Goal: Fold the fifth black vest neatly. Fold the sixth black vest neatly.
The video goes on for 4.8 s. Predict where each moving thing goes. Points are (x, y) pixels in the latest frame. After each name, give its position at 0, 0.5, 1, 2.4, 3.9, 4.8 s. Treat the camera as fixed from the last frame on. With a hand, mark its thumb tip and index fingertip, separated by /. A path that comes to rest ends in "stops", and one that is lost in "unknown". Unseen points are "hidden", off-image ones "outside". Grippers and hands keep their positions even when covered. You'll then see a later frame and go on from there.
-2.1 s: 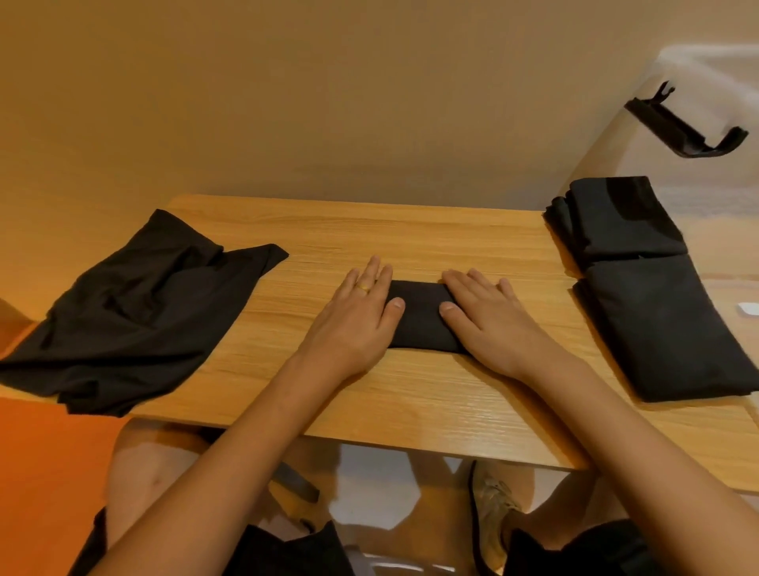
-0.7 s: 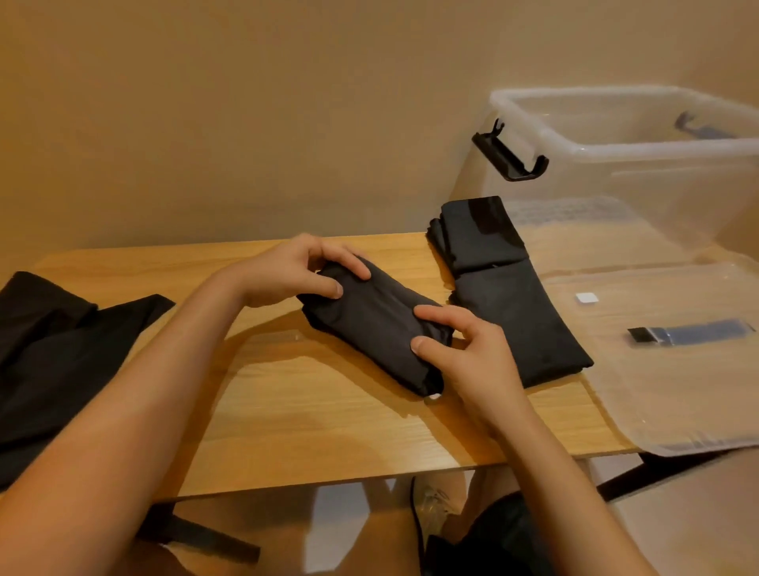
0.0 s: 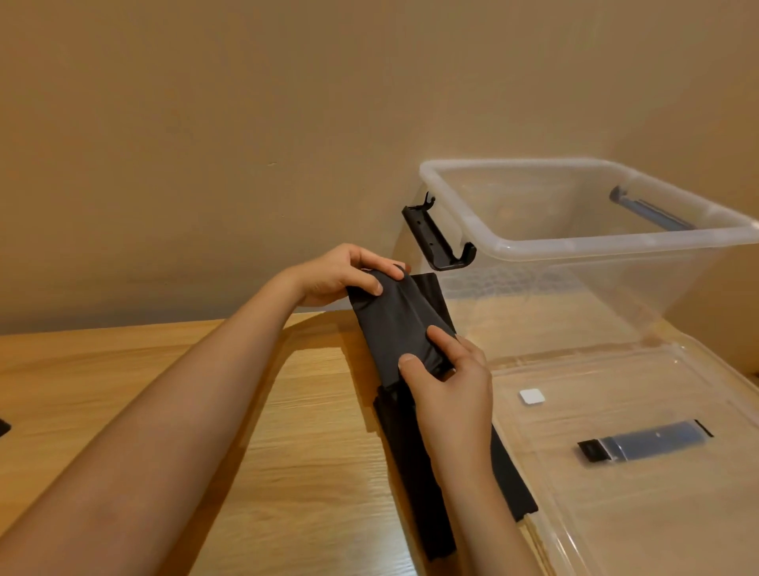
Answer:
black vest: (4, 428) (4, 428) (4, 428) (4, 428) outside outside
left hand: (378, 291)/(398, 280) (399, 282)/(409, 267) (409, 292)/(410, 281) outside outside outside
right hand: (406, 352)/(430, 319) (414, 341)/(437, 311) (394, 339)/(424, 306) outside (59, 408)/(33, 393) (104, 421)/(122, 413)

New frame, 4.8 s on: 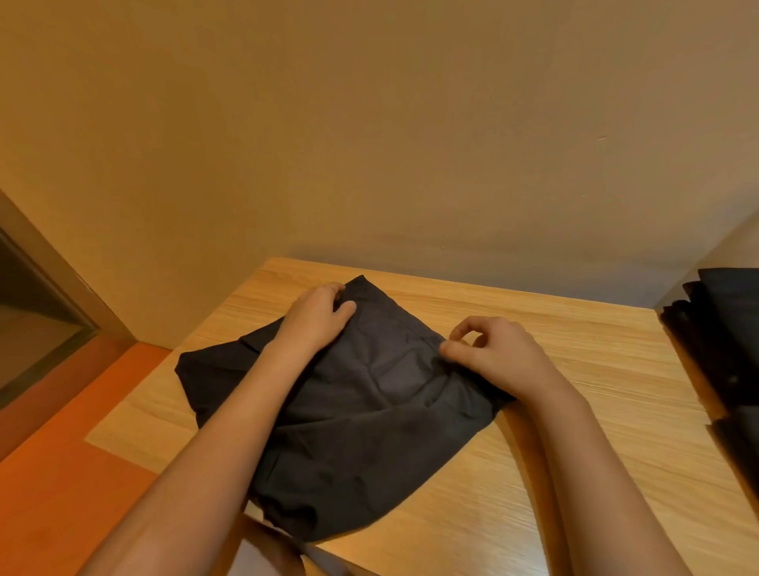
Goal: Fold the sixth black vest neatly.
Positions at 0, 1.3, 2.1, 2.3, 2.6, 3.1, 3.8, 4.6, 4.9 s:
black vest: (356, 404) (384, 362) (451, 387) (444, 396) (453, 403) (469, 389) (458, 385) (482, 180) (470, 387)
left hand: (352, 303)/(343, 288) (354, 235)/(363, 203) (335, 429)/(368, 411) (323, 458)/(371, 424) (366, 468)/(368, 453) (340, 394)/(346, 400) (323, 412)/(345, 370) (320, 141)/(340, 110) (339, 430)/(359, 401)
right hand: (442, 345)/(449, 343) (554, 296)/(569, 309) (596, 507)/(607, 496) (588, 524)/(598, 496) (590, 447)/(606, 453) (675, 421)/(686, 395) (651, 471)/(611, 404) (756, 129)/outside (645, 458)/(633, 412)

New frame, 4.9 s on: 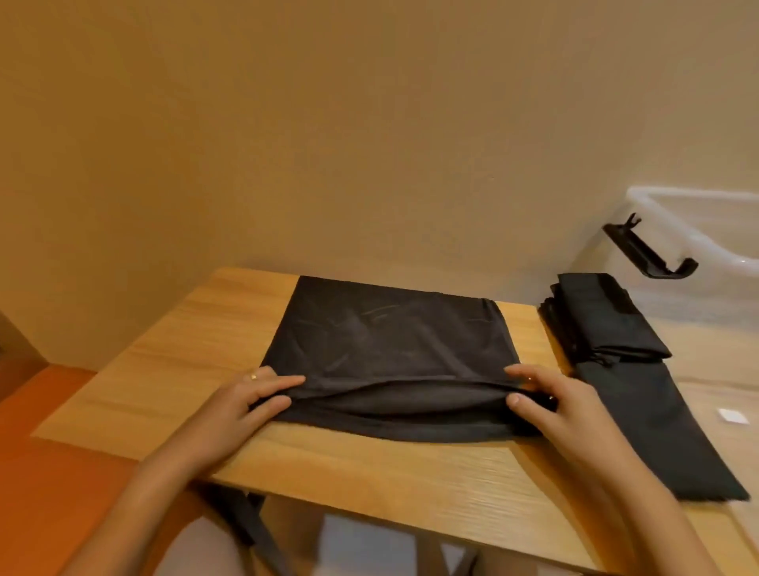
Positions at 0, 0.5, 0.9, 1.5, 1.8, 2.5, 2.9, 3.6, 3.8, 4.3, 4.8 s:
black vest: (394, 356) (393, 367) (398, 377) (397, 399) (400, 408) (408, 440) (408, 412) (410, 395) (410, 387) stops
left hand: (291, 400)/(307, 379) (234, 431)/(268, 407) (234, 448)/(265, 419) (229, 507)/(254, 460) (210, 493)/(238, 465) (219, 442)/(231, 403) (260, 384)/(273, 368) (281, 347)/(290, 344) (289, 330)/(295, 327) (342, 371)/(345, 341) (341, 400)/(333, 362)
right hand: (512, 399)/(504, 367) (533, 448)/(528, 433) (558, 461)/(558, 421) (567, 572)/(543, 513) outside/(556, 539) (627, 477)/(611, 472) (565, 406)/(555, 414) (548, 371)/(546, 365) (544, 349)/(542, 347) (461, 382)/(466, 351) (473, 416)/(477, 373)

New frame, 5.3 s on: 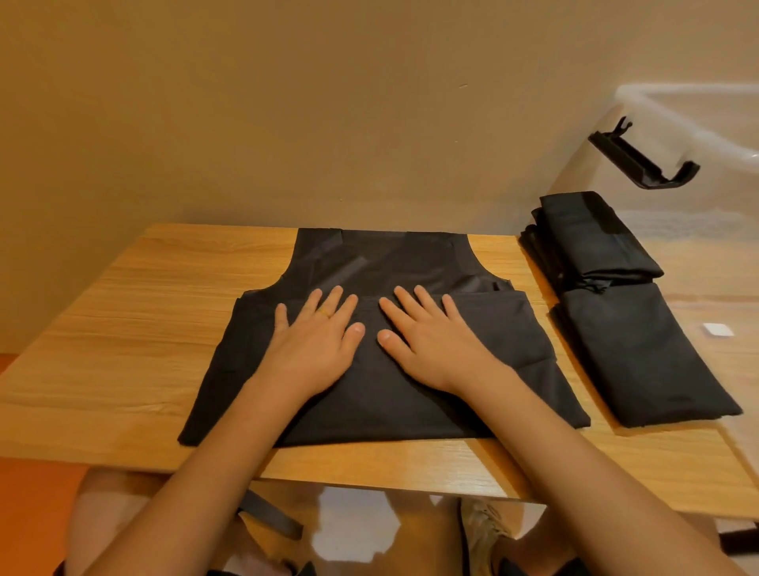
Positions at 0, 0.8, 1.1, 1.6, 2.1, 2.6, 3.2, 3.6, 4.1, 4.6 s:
black vest: (379, 337) (379, 337) (379, 337) (386, 347) (390, 374) (389, 372) (391, 369) (391, 369) (387, 365) (390, 333)
left hand: (360, 317)/(354, 285) (264, 360)/(274, 313) (256, 445)/(269, 385) (241, 461)/(248, 469) (225, 510)/(234, 520) (241, 375)/(244, 346) (245, 356)/(241, 350) (237, 343)/(242, 319) (229, 305)/(226, 274) (256, 233)/(254, 208)
right hand: (381, 329)/(382, 294) (497, 364)/(487, 316) (504, 423)/(484, 366) (540, 448)/(522, 434) (564, 511)/(544, 495) (533, 362)/(522, 339) (525, 347)/(529, 338) (536, 321)/(539, 321) (544, 299)/(540, 276) (515, 236)/(516, 215)

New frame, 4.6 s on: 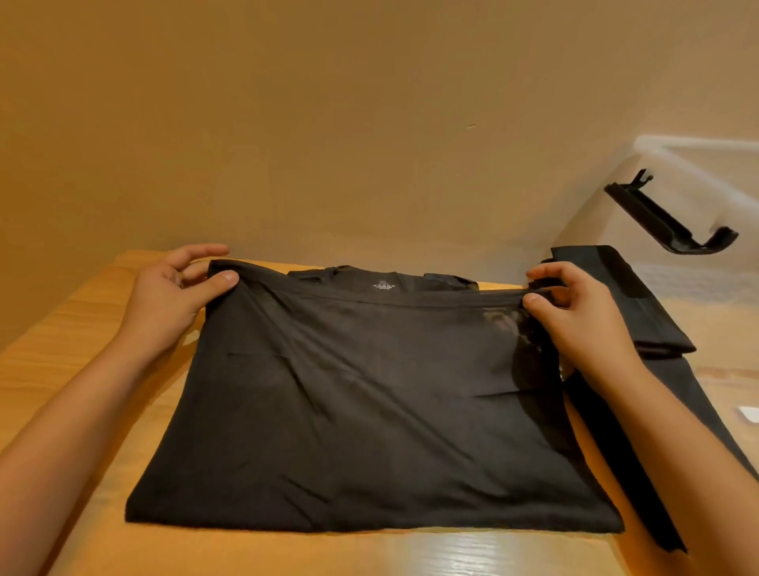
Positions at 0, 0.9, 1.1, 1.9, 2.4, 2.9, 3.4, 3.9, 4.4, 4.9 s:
black vest: (379, 398) (378, 354) (376, 356) (373, 353) (381, 358) (375, 376) (379, 426) stops
left hand: (233, 276)/(232, 247) (277, 245)/(273, 234) (280, 250)/(278, 241) (311, 343)/(308, 305) (254, 456)/(274, 400) (236, 486)/(262, 442) outside/(247, 538) (353, 498)/(375, 440) (354, 504)/(355, 418) (275, 498)/(281, 419)
right hand: (526, 293)/(527, 270) (493, 252)/(492, 245) (489, 256)/(489, 249) (423, 347)/(429, 308) (489, 451)/(476, 401) (504, 492)/(494, 437) outside/(529, 517) (397, 480)/(378, 431) (405, 496)/(407, 419) (498, 488)/(490, 413)

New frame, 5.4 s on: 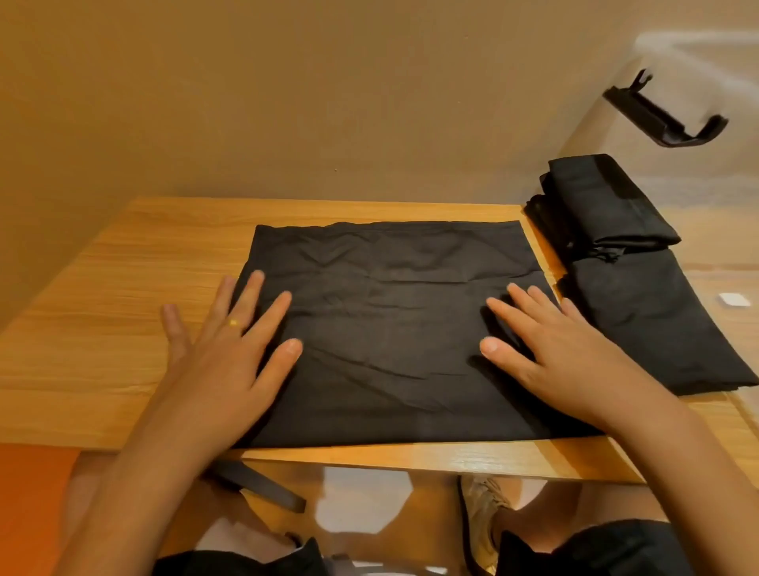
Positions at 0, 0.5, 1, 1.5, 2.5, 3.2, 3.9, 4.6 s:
left hand: (294, 337)/(290, 285) (366, 294)/(360, 260) (294, 285)/(281, 256) (382, 236)/(380, 216) (303, 235)/(291, 214) (314, 235)/(304, 229) (322, 233)/(318, 220) (318, 232)/(308, 192)
right hand: (484, 339)/(486, 288) (401, 291)/(401, 254) (478, 277)/(478, 246) (402, 242)/(402, 215) (453, 235)/(452, 213) (455, 227)/(460, 209) (456, 224)/(459, 224) (457, 223)/(457, 198)

